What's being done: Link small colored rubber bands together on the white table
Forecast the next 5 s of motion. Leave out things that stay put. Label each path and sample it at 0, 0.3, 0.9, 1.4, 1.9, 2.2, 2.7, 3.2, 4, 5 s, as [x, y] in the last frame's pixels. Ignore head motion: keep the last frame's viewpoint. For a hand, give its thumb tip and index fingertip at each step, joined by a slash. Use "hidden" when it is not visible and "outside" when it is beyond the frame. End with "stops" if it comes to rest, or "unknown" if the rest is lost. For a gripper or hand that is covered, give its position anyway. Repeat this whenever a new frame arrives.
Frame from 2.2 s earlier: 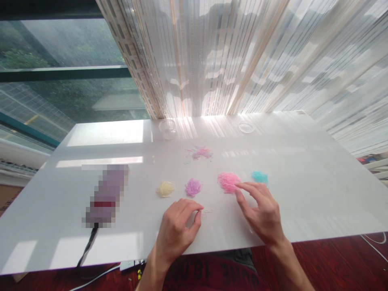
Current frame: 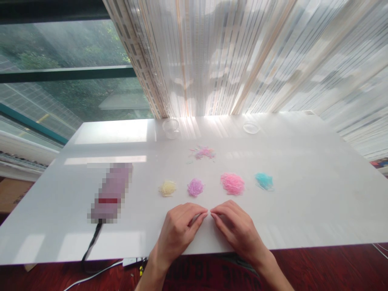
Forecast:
left hand: [205, 214]/[208, 214] [205, 215]/[207, 216] [203, 214]/[208, 215] [206, 217]/[206, 215] [205, 216]/[208, 215] [205, 216]/[208, 215] [205, 216]/[210, 215] [204, 216]/[209, 215] [205, 216]/[206, 218] [197, 214]/[199, 217]

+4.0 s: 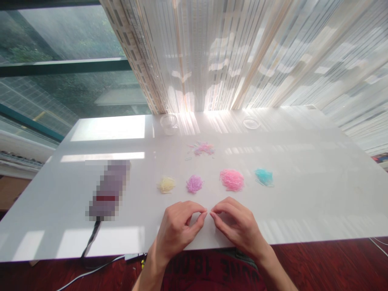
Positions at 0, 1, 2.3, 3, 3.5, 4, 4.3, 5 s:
left hand: [204, 212]/[206, 214] [196, 211]/[198, 214] [200, 210]/[203, 211] [199, 211]/[200, 216] [199, 213]/[200, 216] [198, 213]/[200, 215] [199, 212]/[200, 216] [203, 214]/[205, 214]
right hand: [214, 212]/[214, 216] [215, 211]/[213, 216] [211, 210]/[207, 212] [215, 209]/[211, 212] [215, 211]/[207, 211] [214, 211]/[211, 213] [214, 211]/[210, 214] [212, 213]/[208, 215]

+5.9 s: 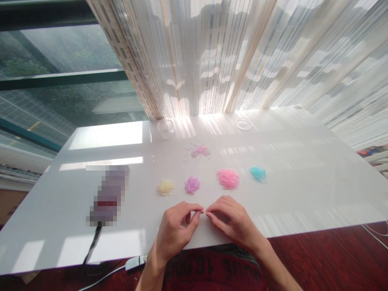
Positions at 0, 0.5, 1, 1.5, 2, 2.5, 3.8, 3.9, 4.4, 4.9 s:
pink rubber band: [204, 211] [205, 212] [205, 211] [205, 210] [237, 180] hidden hidden hidden hidden hidden
purple rubber band: hidden hidden hidden hidden hidden hidden hidden hidden [218, 193] [208, 205]
left hand: [198, 212]/[203, 211] [200, 215]/[203, 215] [201, 213]/[202, 214] [201, 213]/[202, 215] [196, 209]/[198, 214] [197, 208]/[198, 215] [196, 147]/[198, 149] [196, 146]/[197, 148] [210, 194]/[215, 194] [206, 212]/[208, 205]
right hand: [209, 212]/[207, 215] [209, 213]/[207, 216] [210, 212]/[208, 216] [209, 210]/[208, 214] [241, 184]/[239, 185] [247, 184]/[241, 179] [228, 202]/[221, 200] [228, 202]/[222, 200] [227, 202]/[221, 200] [214, 212]/[211, 203]

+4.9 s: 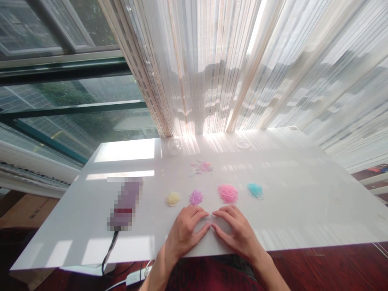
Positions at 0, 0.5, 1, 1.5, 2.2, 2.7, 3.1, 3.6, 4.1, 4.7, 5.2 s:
pink rubber band: hidden hidden hidden hidden [213, 221] [212, 219] [212, 219] [213, 221] [232, 195] hidden hidden
right hand: [215, 224]/[212, 215] [215, 222]/[212, 222] [218, 218]/[215, 221] [218, 217]/[214, 216] [217, 222]/[214, 222] [217, 220]/[214, 221] [217, 221]/[214, 221] [218, 221]/[216, 224] [236, 197]/[234, 197] [233, 211]/[229, 208] [222, 219]/[217, 218]

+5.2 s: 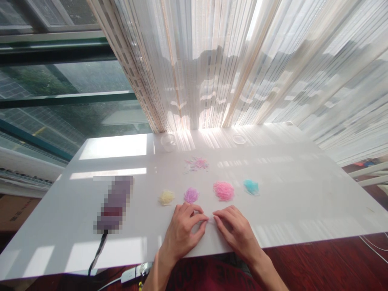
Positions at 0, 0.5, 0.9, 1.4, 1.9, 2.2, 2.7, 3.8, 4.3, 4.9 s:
purple rubber band: [210, 218] [209, 217] [209, 218] [206, 217] [187, 198] [188, 193] hidden hidden hidden hidden
left hand: [203, 220]/[209, 220] [203, 219]/[207, 220] [204, 220]/[209, 220] [202, 217]/[204, 219] [184, 201]/[185, 201] [184, 196]/[187, 194] [189, 203]/[188, 196] [200, 221]/[202, 222] [203, 221]/[206, 222] [204, 223]/[208, 223]

